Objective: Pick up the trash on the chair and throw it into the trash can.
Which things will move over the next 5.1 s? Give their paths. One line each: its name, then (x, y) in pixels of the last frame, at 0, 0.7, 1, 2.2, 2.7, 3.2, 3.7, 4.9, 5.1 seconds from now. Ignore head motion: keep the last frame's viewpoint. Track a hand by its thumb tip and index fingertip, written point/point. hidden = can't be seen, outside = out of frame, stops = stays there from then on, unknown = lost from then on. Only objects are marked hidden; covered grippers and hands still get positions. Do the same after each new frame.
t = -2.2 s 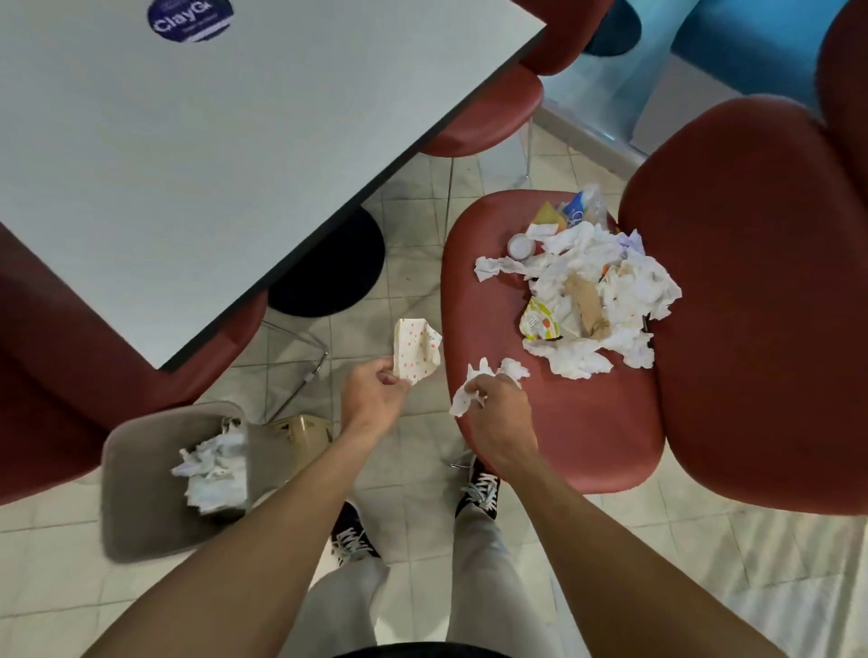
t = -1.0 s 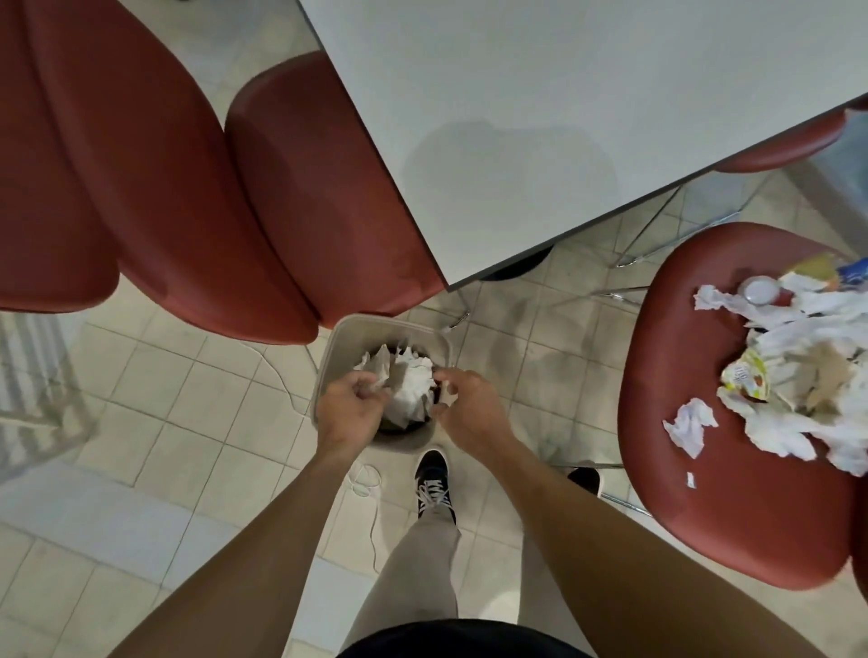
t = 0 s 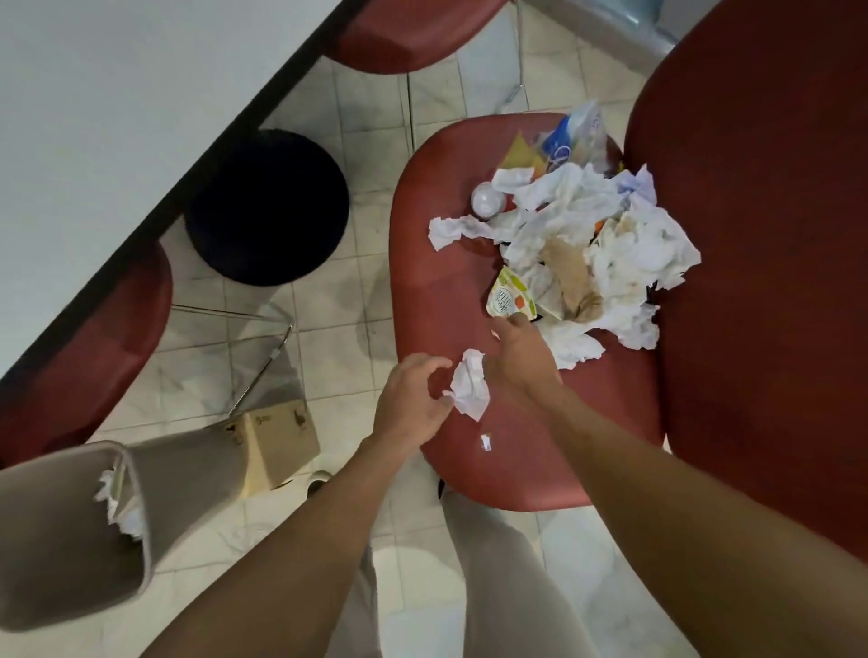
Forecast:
crumpled white paper: (469, 384) (481, 391) (477, 376) (72, 549) (31, 584) hidden hidden hidden hidden
yellow printed wrapper: (510, 296) (500, 291) (490, 300) (114, 499) (16, 550) hidden hidden hidden hidden
white tissue piece: (563, 347) (563, 347) (563, 347) (563, 347) (563, 347) (563, 347) (563, 347) (521, 350) (508, 351)
small white tissue piece: (587, 350) (587, 350) (587, 350) (587, 350) (587, 350) (587, 350) (587, 350) (564, 365) (557, 368)
left hand: (450, 397)/(452, 363) (471, 384)/(488, 374) (469, 369)/(479, 358) (55, 558)/(50, 567) (5, 590)/outside (127, 506)/(128, 484) (395, 385)/(385, 357) (512, 363)/(503, 370) (504, 369)/(492, 374)
right hand: (492, 359)/(488, 340) (513, 316)/(495, 294) (521, 307)/(506, 298) (120, 524)/(119, 492) (18, 569)/(14, 532) (207, 477)/(206, 443) (470, 395)/(463, 375) (582, 377)/(578, 357) (569, 378)/(568, 357)

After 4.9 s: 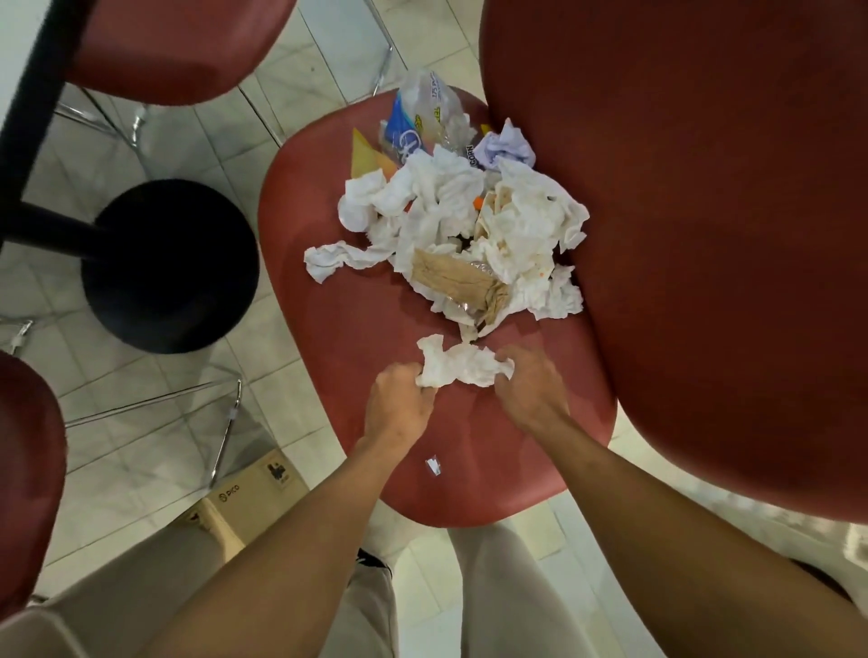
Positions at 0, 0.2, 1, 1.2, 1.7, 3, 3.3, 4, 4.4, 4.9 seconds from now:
white tissue piece: (438, 362) (421, 371) (225, 502) (159, 557) outside (70, 651) (70, 651) hidden hidden hidden
small white tissue piece: (486, 365) (473, 376) (275, 513) (199, 570) outside hidden hidden hidden hidden hidden
brown paper napkin: (460, 282) (460, 282) (460, 282) (460, 282) (460, 282) (460, 282) (460, 282) (460, 282) (478, 311) (439, 343)
small white tissue wad: hidden hidden (484, 365) (484, 365) (484, 365) (484, 365) (484, 365) (477, 358) (468, 366) (471, 379)
piece of aluminium foil: hidden hidden hidden hidden hidden hidden hidden hidden (468, 329) (464, 348)
left hand: (427, 384)/(417, 396) (413, 400)/(401, 410) (199, 585)/(187, 570) (123, 656)/(115, 646) outside (107, 637)/(89, 604) (242, 516)/(222, 475) (463, 324)/(478, 283) (443, 317)/(462, 294) (408, 352)/(417, 333)
right hand: (503, 375)/(496, 352) (484, 387)/(479, 363) (279, 542)/(271, 504) (206, 599)/(195, 562) outside (193, 585)/(179, 527) (349, 470)/(347, 410) (484, 369)/(476, 327) (488, 369)/(467, 355) (488, 395)/(465, 367)

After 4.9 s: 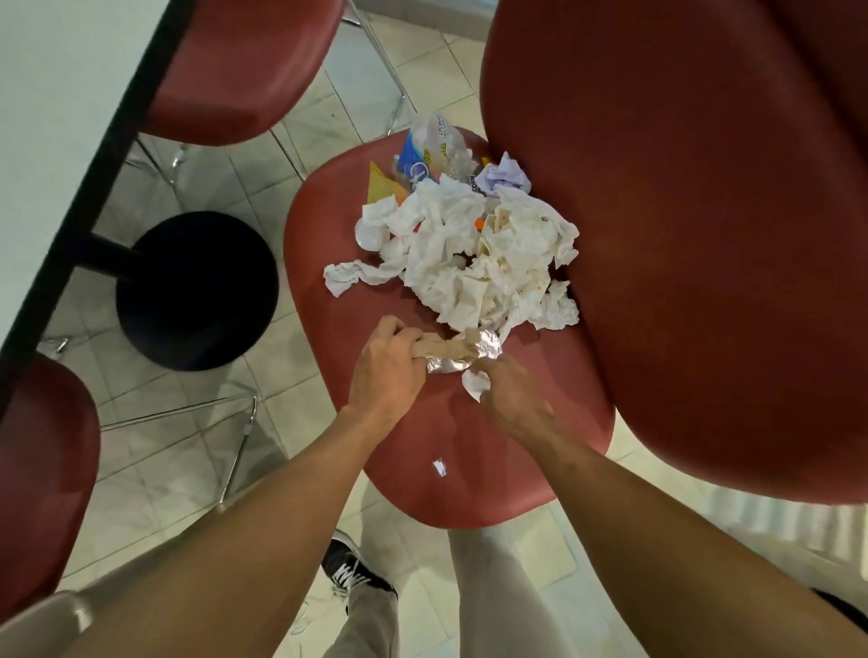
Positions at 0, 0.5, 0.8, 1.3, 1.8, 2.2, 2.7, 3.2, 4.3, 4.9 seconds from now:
brown paper napkin: (445, 347) (301, 449) (215, 534) outside outside (109, 655) stops
small white tissue wad: (475, 384) (357, 451) (269, 520) outside outside hidden hidden hidden hidden hidden
piece of aluminium foil: (468, 353) (464, 358) (464, 358) (464, 358) (464, 358) (464, 358) (464, 358) (464, 358) (479, 358) (388, 423)
white tissue strip: hidden hidden hidden hidden hidden hidden hidden (498, 354) (517, 324) (444, 404)
left hand: (416, 352)/(425, 335) (245, 501)/(246, 470) (141, 613)/(132, 573) outside outside outside outside/(115, 609) (339, 490)/(337, 450) (456, 364)/(470, 359) (356, 446)/(375, 430)
right hand: (491, 394)/(469, 369) (356, 479)/(344, 457) (265, 558)/(236, 521) outside outside outside (233, 611)/(218, 547) (431, 462)/(425, 405) (528, 336)/(515, 312) (462, 397)/(459, 382)

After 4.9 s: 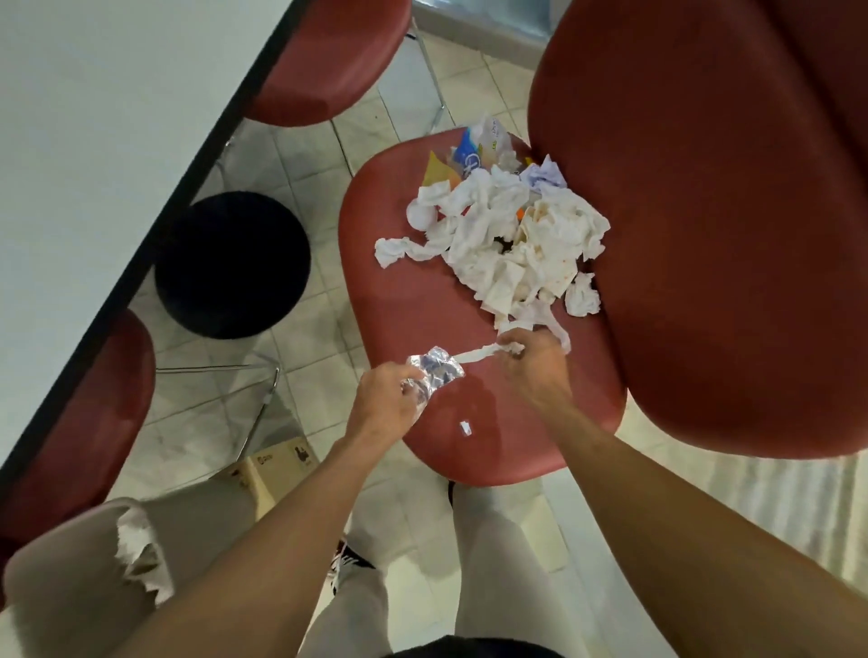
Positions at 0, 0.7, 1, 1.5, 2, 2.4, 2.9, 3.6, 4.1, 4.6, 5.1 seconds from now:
piece of aluminium foil: (433, 372) (189, 508) (95, 584) (53, 651) hidden hidden hidden hidden hidden hidden hidden
white tissue strip: (491, 351) (227, 505) (116, 579) outside hidden hidden hidden hidden hidden hidden hidden
crumpled white tissue: (481, 204) (481, 204) (481, 204) (481, 204) (481, 204) (481, 204) (481, 204) (481, 204) (510, 219) (462, 258) (251, 462)
white paper napkin: hidden hidden hidden hidden hidden hidden (563, 213) (563, 213) (568, 203) (513, 235) (300, 406)
left hand: (407, 385)/(423, 375) (158, 547)/(172, 518) (80, 629)/(81, 599) outside/(44, 649) (83, 615)/(89, 588) (194, 520)/(196, 492) (390, 358)/(392, 336) (510, 210)/(526, 161) (498, 197)/(515, 189) (435, 258)/(453, 256) (190, 479)/(208, 471)
right hand: (502, 353)/(499, 341) (261, 487)/(258, 470) (163, 550)/(157, 534) (90, 613)/(72, 612) (147, 564)/(141, 529) (264, 482)/(261, 445) (468, 345)/(466, 316) (592, 203)/(598, 176) (608, 210)/(593, 191) (550, 257)/(534, 235) (301, 467)/(291, 438)

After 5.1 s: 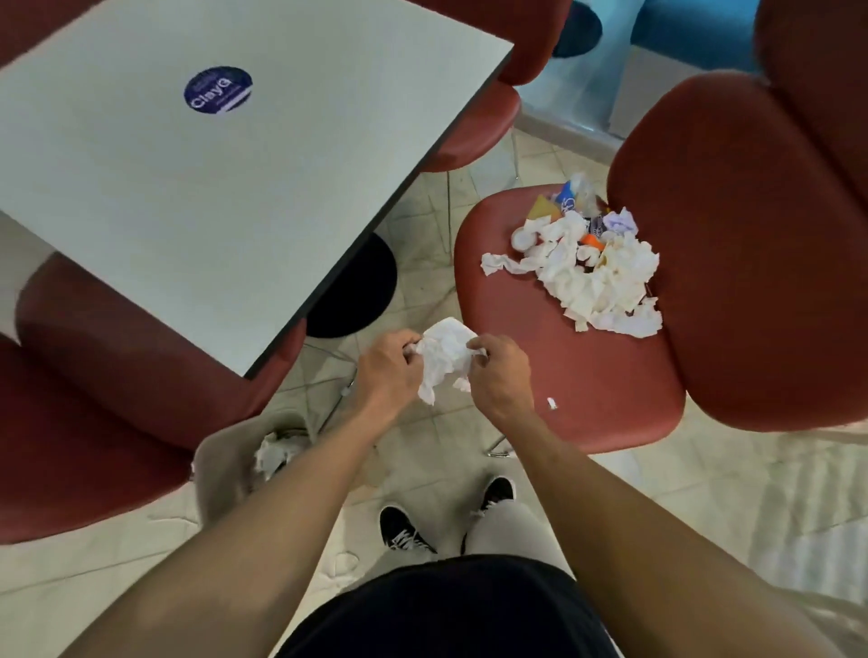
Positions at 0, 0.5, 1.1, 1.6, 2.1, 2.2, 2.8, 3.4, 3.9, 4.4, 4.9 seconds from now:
crumpled white tissue: (431, 364) (299, 436) (237, 491) (239, 484) stops
white paper napkin: (454, 342) (343, 397) (282, 443) (286, 459) stops
folded white tissue: (567, 231) (567, 231) (567, 231) (567, 231) (567, 231) (567, 231) (567, 231) (567, 231) (567, 231) (568, 230) (581, 217)
left hand: (416, 350)/(424, 350) (259, 435)/(272, 425) (177, 500)/(195, 480) (206, 496)/(214, 470) (272, 461)/(281, 441) (299, 453)/(307, 428) (475, 374)/(479, 352) (549, 296)/(554, 281) (593, 232)/(598, 219) (588, 237)/(561, 236) (587, 226)/(582, 234)
right hand: (481, 359)/(470, 344) (363, 412)/(348, 398) (261, 474)/(255, 458) (259, 487)/(262, 471) (324, 464)/(331, 438) (353, 454)/(360, 422) (543, 390)/(551, 361) (628, 304)/(639, 283) (651, 260)/(651, 239) (644, 269)/(646, 246) (664, 260)/(655, 254)

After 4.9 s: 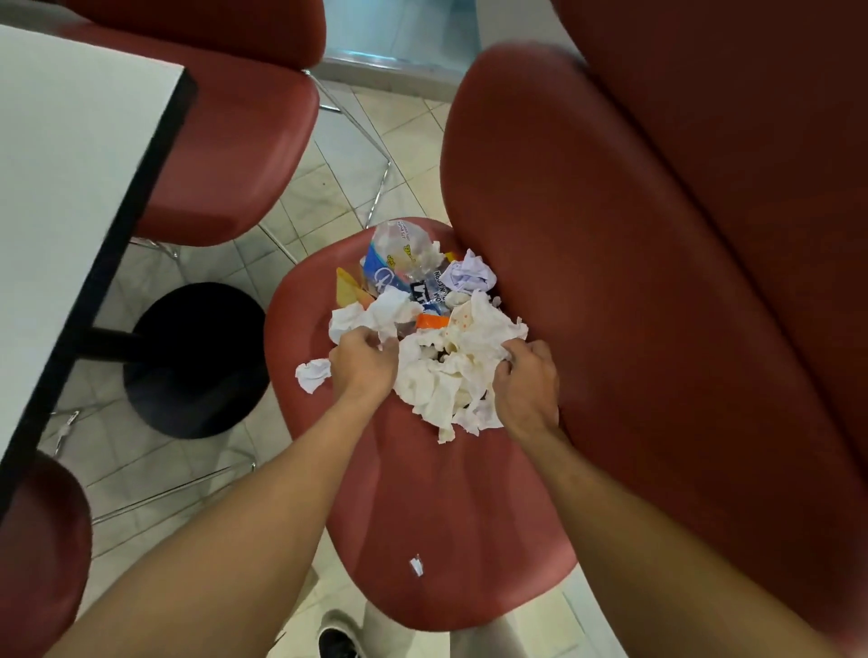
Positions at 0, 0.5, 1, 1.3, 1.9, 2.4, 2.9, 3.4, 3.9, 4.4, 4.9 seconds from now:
folded white tissue: (387, 313) (280, 449) outside outside outside outside hidden hidden hidden hidden hidden
small white tissue scrap: (513, 334) (385, 464) outside outside outside outside hidden hidden hidden hidden hidden
left hand: (389, 338)/(385, 351) (266, 480)/(271, 476) outside outside outside outside outside outside outside (271, 560)/(270, 543) (339, 415)/(334, 391)
right hand: (511, 361)/(502, 345) (391, 487)/(386, 453) outside outside outside outside outside outside outside/(330, 638) (386, 560)/(387, 496) (409, 421)/(403, 386)

